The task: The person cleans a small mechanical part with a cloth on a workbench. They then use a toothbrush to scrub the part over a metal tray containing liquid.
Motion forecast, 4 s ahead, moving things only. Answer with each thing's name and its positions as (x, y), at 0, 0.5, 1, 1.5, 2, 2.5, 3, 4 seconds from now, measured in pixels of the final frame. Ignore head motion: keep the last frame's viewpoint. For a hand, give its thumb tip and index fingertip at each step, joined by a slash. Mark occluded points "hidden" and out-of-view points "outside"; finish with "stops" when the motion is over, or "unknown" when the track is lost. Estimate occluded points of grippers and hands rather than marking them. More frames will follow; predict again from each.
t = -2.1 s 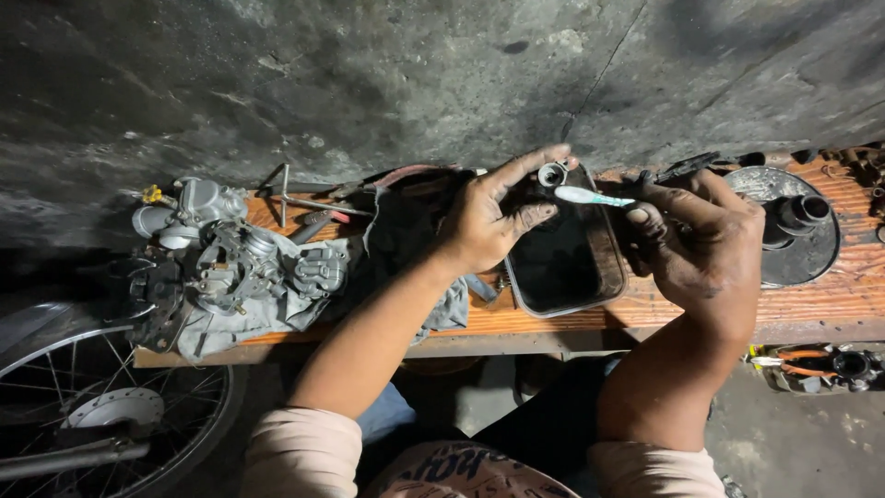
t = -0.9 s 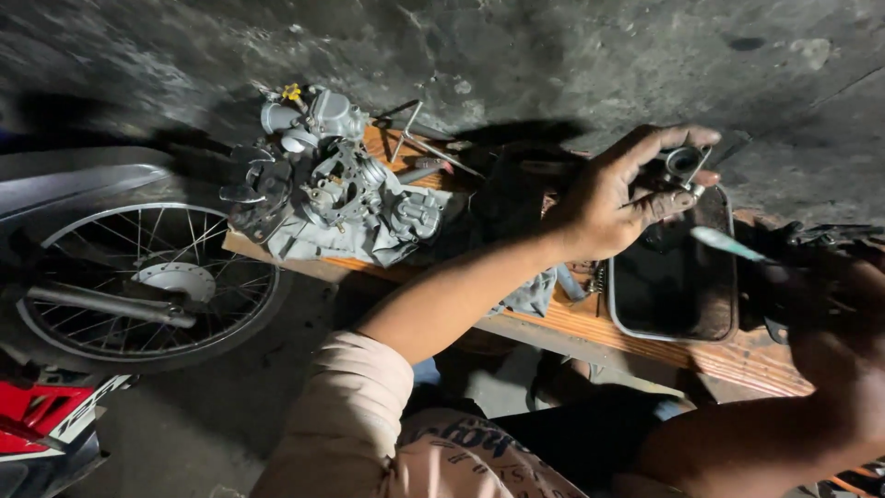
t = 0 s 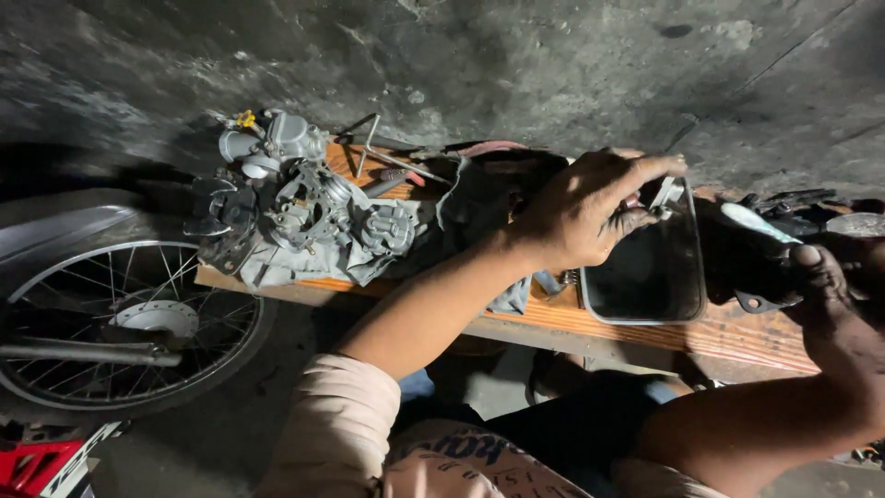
small silver metal carburetor part: (662, 198) (662, 204) (661, 207) (676, 213) (669, 209) (669, 213) (669, 208) (652, 199)
white and teal toothbrush: (781, 237) (737, 227) (723, 226) (722, 230) (765, 227) (727, 229) (724, 227) (716, 222)
left hand: (653, 218)/(674, 168) (652, 223)/(675, 169) (660, 224)/(682, 169) (663, 234)/(683, 173) (644, 228)/(675, 169) (652, 235)/(674, 175) (656, 226)/(675, 167) (663, 220)/(673, 166)
right hand: (817, 243)/(823, 251) (773, 235)/(770, 233) (755, 231)/(760, 233) (761, 234)/(764, 229) (805, 249)/(776, 240) (759, 242)/(743, 249) unknown

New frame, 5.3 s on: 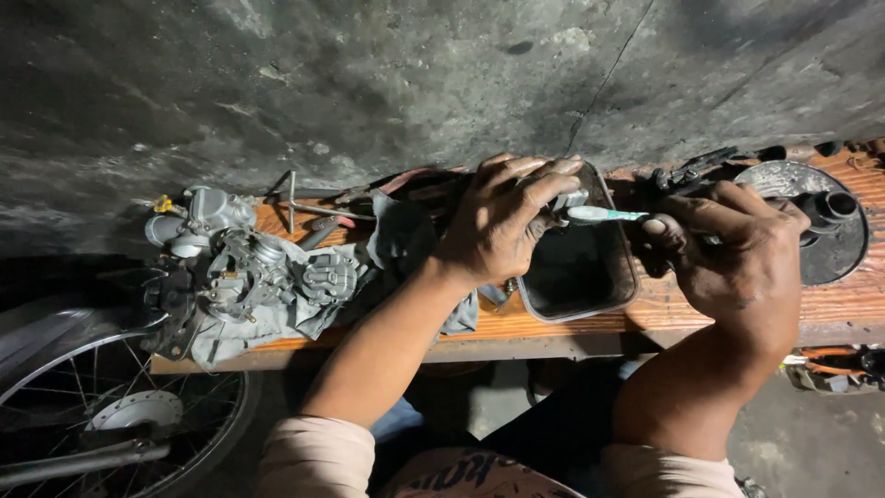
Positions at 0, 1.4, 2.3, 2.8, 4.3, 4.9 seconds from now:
small silver metal carburetor part: (567, 205) (568, 191) (558, 180) (559, 185) (562, 205) (567, 209)
white and teal toothbrush: (625, 216) (669, 211) (601, 241) (593, 241) (602, 225) (597, 233)
left hand: (553, 204)/(571, 179) (566, 219)/(565, 161) (565, 202)/(551, 149) (574, 207)/(560, 155) (572, 222)/(570, 168) (568, 219)/(579, 176)
right hand: (653, 219)/(659, 216) (693, 215)/(715, 207) (608, 255)/(603, 229) (612, 267)/(600, 243) (609, 225)/(613, 215) (584, 231)/(592, 217)

